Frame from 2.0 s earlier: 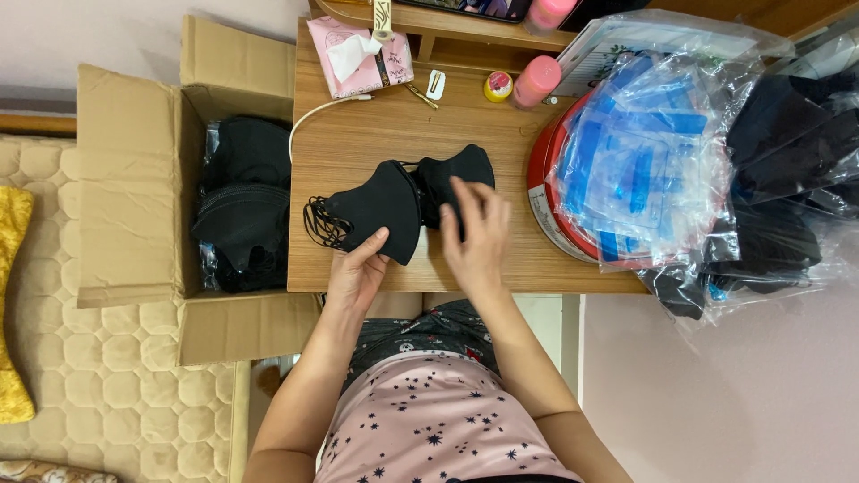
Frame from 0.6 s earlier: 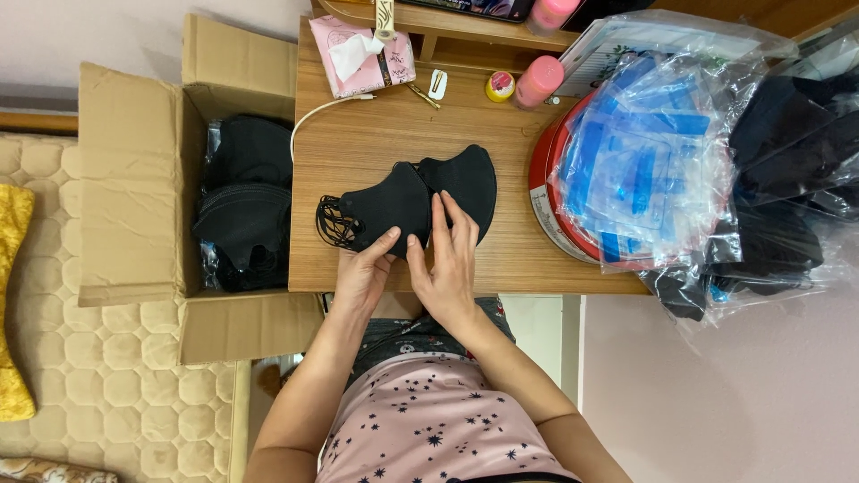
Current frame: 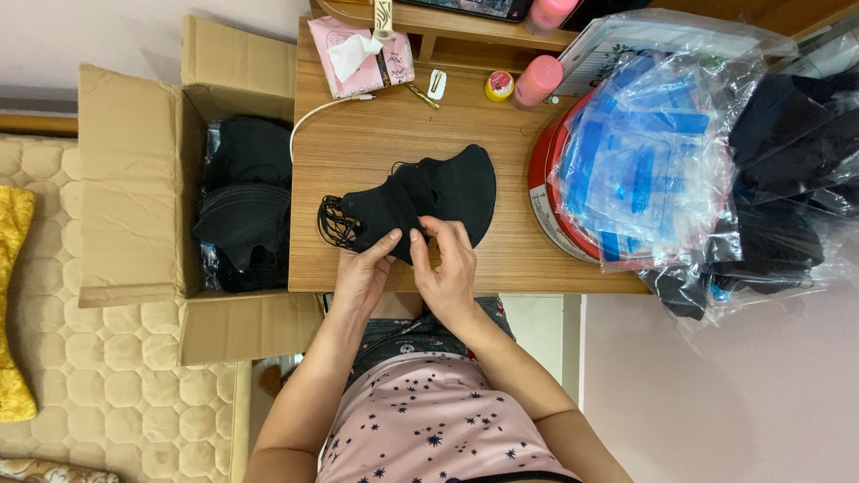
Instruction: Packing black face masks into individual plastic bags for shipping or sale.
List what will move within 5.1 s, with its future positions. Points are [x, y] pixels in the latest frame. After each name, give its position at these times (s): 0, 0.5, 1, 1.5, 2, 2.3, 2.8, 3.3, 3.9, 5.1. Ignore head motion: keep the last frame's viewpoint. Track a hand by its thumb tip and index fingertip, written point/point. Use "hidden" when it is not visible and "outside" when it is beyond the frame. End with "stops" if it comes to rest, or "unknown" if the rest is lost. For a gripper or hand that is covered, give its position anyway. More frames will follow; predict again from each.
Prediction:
black face mask: [397, 205] [431, 200] [459, 182] stops
black face mask: hidden hidden [377, 213] [386, 213] [387, 213] [389, 212] [389, 211] [397, 203] stops
right hand: [413, 233]/[416, 219] [469, 216]/[478, 204] [491, 190]/[491, 187] [483, 190]/[494, 177] [483, 191]/[496, 174] [446, 213]/[446, 198] [409, 233]/[433, 195] [407, 234]/[413, 229] stops

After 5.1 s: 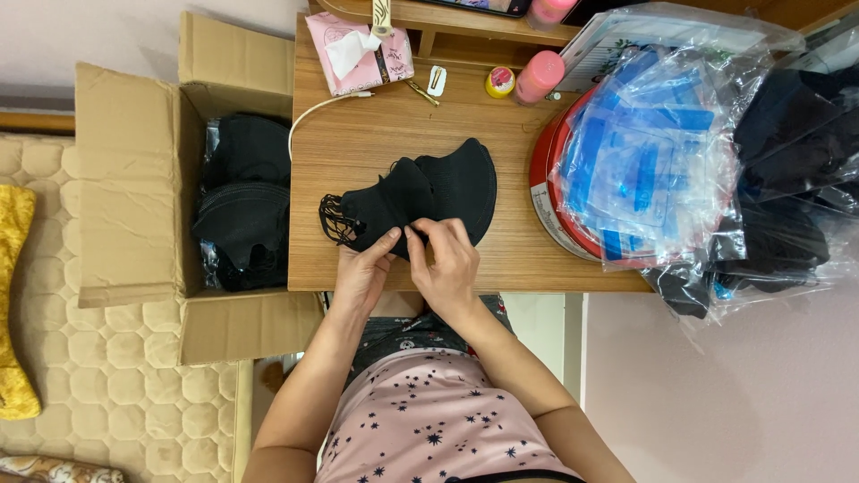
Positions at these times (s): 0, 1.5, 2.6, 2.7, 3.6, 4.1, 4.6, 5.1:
black face mask: [399, 200] [453, 188] [460, 187] [460, 187] [460, 187] hidden hidden hidden
black face mask: hidden [374, 212] [390, 210] [393, 209] [399, 208] [468, 200] [455, 187] [453, 190]
left hand: [398, 236]/[381, 214] [380, 238]/[362, 214] [400, 230]/[386, 211] [403, 228]/[390, 211] [404, 235]/[390, 220] [394, 237]/[377, 224] [382, 239]/[363, 218] [385, 240]/[367, 217]
right hand: [407, 230]/[409, 226] [480, 191]/[481, 193] [433, 219]/[438, 190] [423, 224]/[435, 188] [422, 228]/[422, 220] [496, 215]/[496, 209] [481, 193]/[481, 191] [476, 196]/[495, 180]

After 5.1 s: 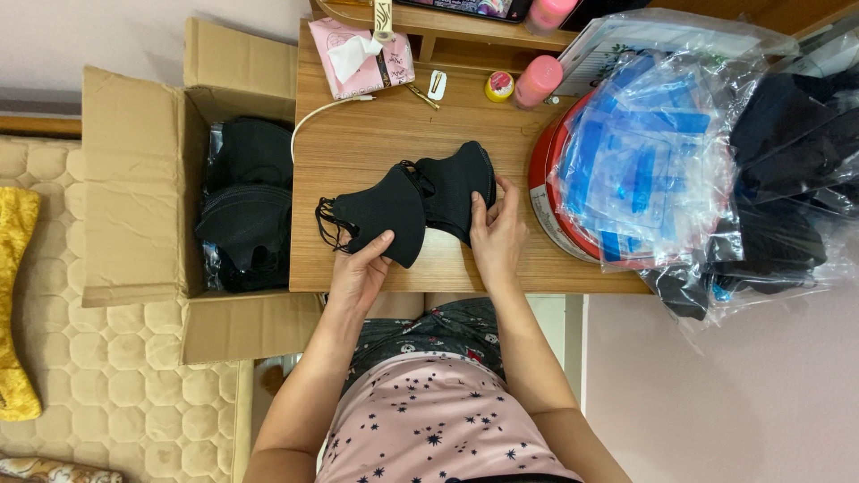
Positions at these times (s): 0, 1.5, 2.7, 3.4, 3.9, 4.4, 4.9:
black face mask: [383, 215] [396, 203] [487, 186] [460, 188] stops
right hand: [478, 195]/[497, 179] [403, 238]/[407, 230] [511, 200]/[508, 201] [486, 190]/[481, 194] [481, 190]/[490, 186] [480, 191]/[499, 174] [418, 229]/[431, 187]

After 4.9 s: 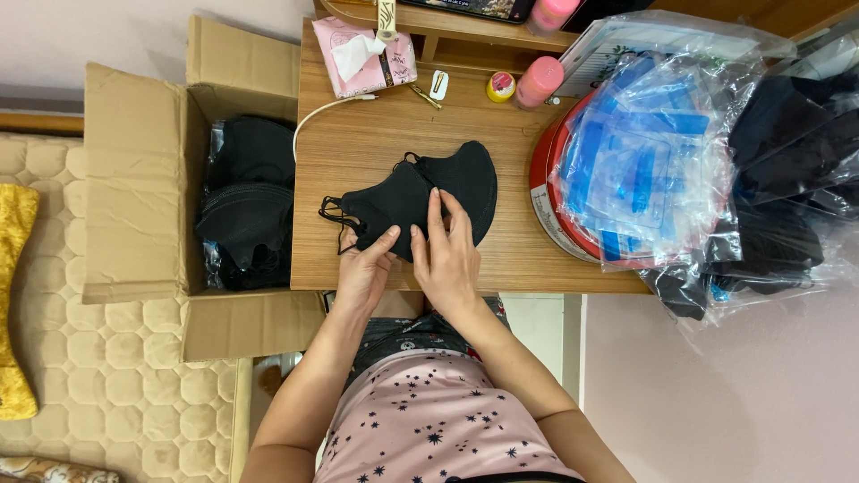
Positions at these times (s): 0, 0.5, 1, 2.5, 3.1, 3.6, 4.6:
black face mask: [389, 209] [389, 208] [388, 207] [454, 183] stops
black face mask: hidden hidden hidden [375, 211] [382, 210] [384, 209] [403, 202]
right hand: [418, 228]/[432, 187] [415, 225]/[422, 190] [414, 223]/[421, 192] [477, 184]/[480, 183] [474, 187]/[490, 171] [452, 200]/[457, 182] [415, 227]/[414, 219]

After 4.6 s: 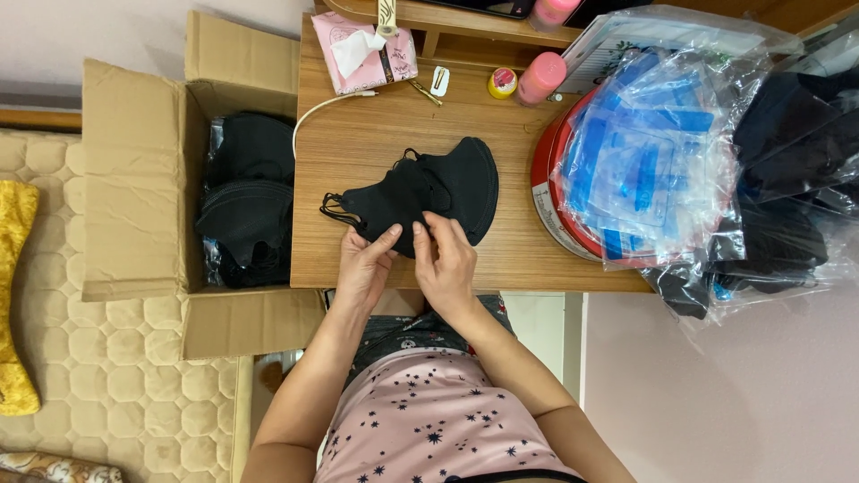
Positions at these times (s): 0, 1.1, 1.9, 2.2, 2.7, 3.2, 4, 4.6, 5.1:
black face mask: [405, 201] [460, 181] [458, 185] [462, 184] [462, 184] [462, 184] hidden hidden hidden
black face mask: hidden [379, 206] [384, 207] [385, 207] [388, 205] [396, 200] [449, 195] [459, 180] [456, 183]
left hand: [400, 231]/[382, 216] [388, 227]/[369, 205] [391, 228]/[372, 202] [393, 227]/[375, 203] [396, 228]/[377, 207] [397, 228]/[379, 208] [392, 230]/[376, 208] [383, 236]/[365, 210] [389, 230]/[371, 202]
right hand: [417, 226]/[416, 218] [488, 187]/[483, 187] [481, 191]/[494, 179] [473, 192]/[485, 179] [414, 221]/[425, 187] [408, 228]/[408, 219] [487, 204]/[489, 200] [487, 180]/[488, 186] [482, 185]/[488, 182]

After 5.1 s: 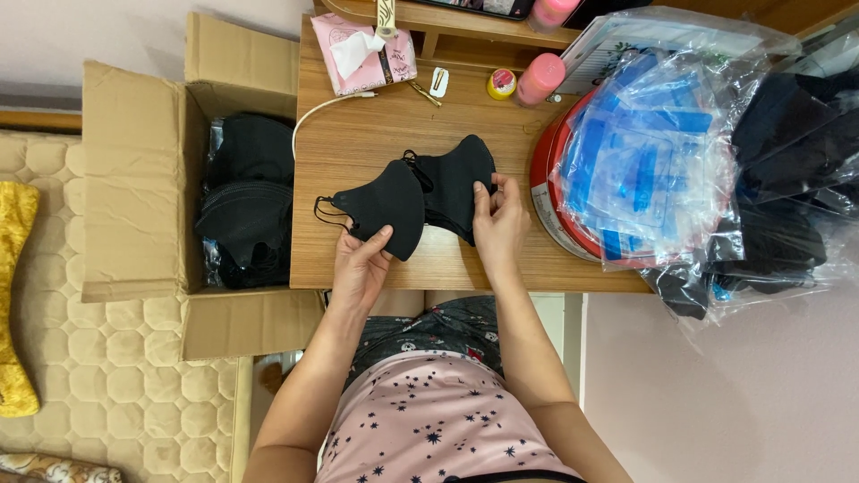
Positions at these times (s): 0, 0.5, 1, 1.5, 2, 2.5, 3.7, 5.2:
black face mask: [384, 208] [384, 208] [391, 206] [390, 206] [389, 207] [389, 207] [463, 180] [462, 180]
right hand: [482, 184]/[488, 181] [479, 186]/[499, 173] [421, 217]/[427, 193] [414, 223]/[427, 188] [411, 224]/[426, 192] [411, 224]/[428, 192] [488, 198]/[484, 196] [417, 217]/[428, 191]

